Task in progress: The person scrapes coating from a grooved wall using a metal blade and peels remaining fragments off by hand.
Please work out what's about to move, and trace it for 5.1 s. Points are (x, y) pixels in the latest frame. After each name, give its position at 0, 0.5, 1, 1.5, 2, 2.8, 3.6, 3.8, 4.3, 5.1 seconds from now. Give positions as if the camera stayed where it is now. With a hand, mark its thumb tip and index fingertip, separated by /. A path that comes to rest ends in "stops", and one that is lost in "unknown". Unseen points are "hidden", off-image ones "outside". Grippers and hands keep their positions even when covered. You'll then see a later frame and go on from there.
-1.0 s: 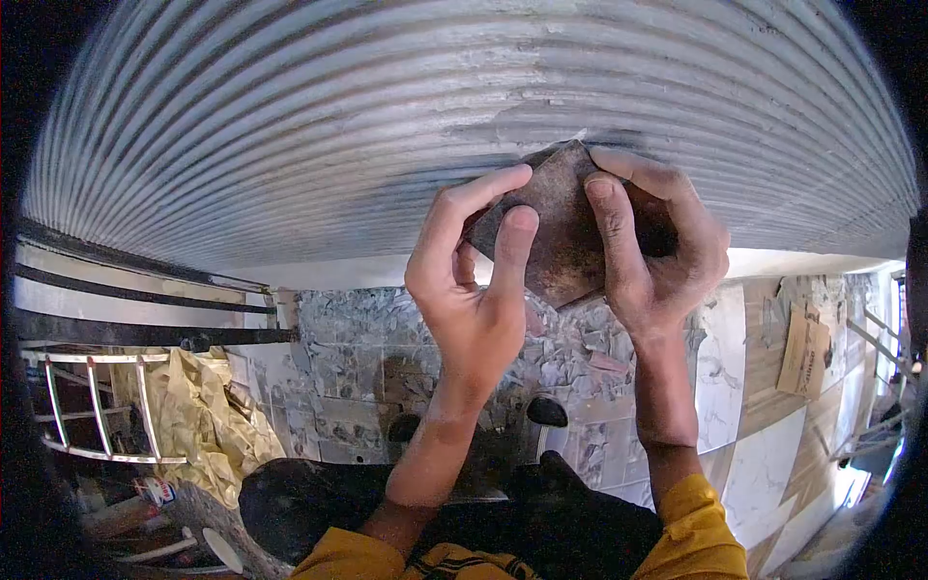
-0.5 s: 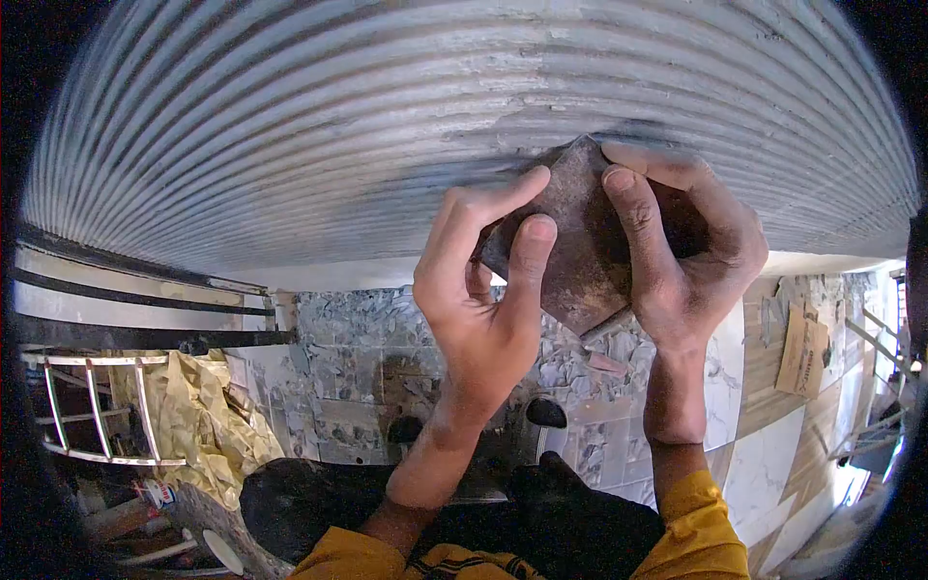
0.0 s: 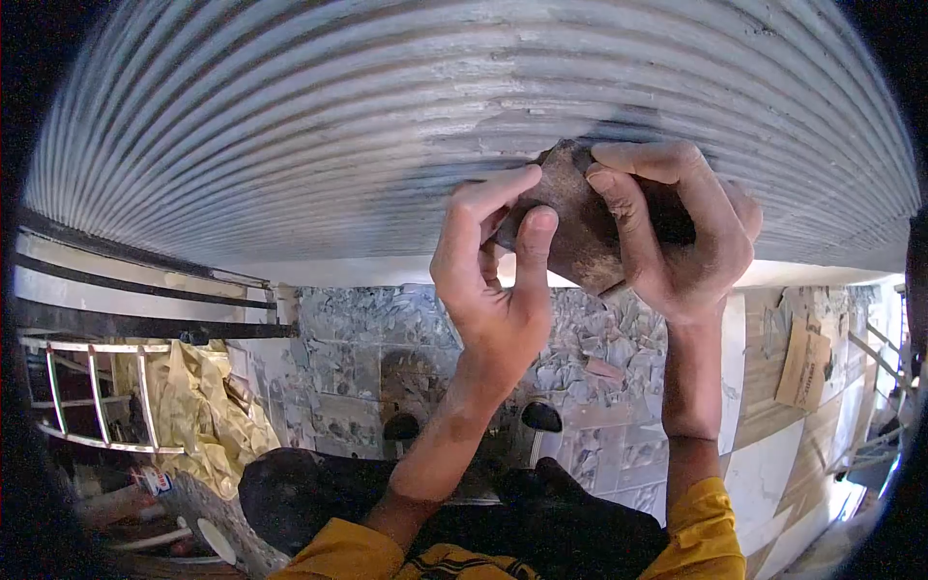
rusty metal scraper blade: (592, 217) (595, 215) (618, 204) (627, 220) (633, 208) (557, 220) (630, 224) (635, 221) (625, 216) (617, 234)
left hand: (552, 213)/(526, 173) (560, 210)/(500, 173) (562, 204)/(542, 152) (561, 213)/(543, 157) (563, 224)/(529, 161) (510, 230)/(484, 176) (558, 239)/(538, 163) (556, 232)/(533, 159) (550, 231)/(537, 161) (548, 238)/(529, 182)
right hand: (608, 172)/(614, 160) (616, 217)/(642, 198) (632, 195)/(669, 198) (621, 218)/(676, 224) (641, 207)/(691, 218) (558, 211)/(609, 201) (654, 193)/(693, 212) (652, 204)/(696, 222) (640, 203)/(685, 210) (649, 213)/(677, 228)

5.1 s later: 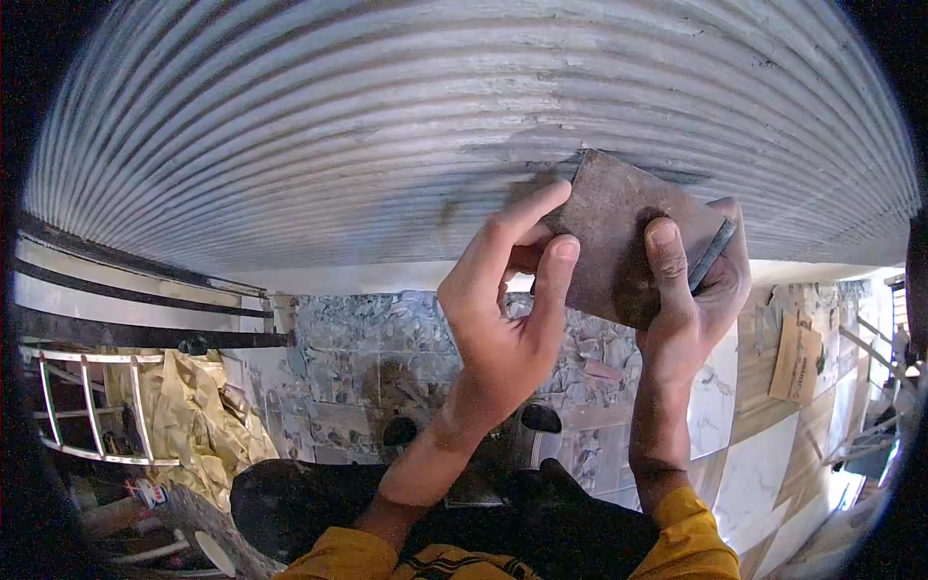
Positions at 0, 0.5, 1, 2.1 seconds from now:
rusty metal scraper blade: (631, 238) (620, 247) (618, 220) (640, 218)
left hand: (567, 243)/(550, 191) (557, 238)/(546, 188) (552, 203)/(543, 158) (548, 215)/(520, 159)
right hand: (660, 219)/(682, 231) (658, 224)/(668, 221) (644, 202)/(665, 212) (661, 211)/(697, 222)

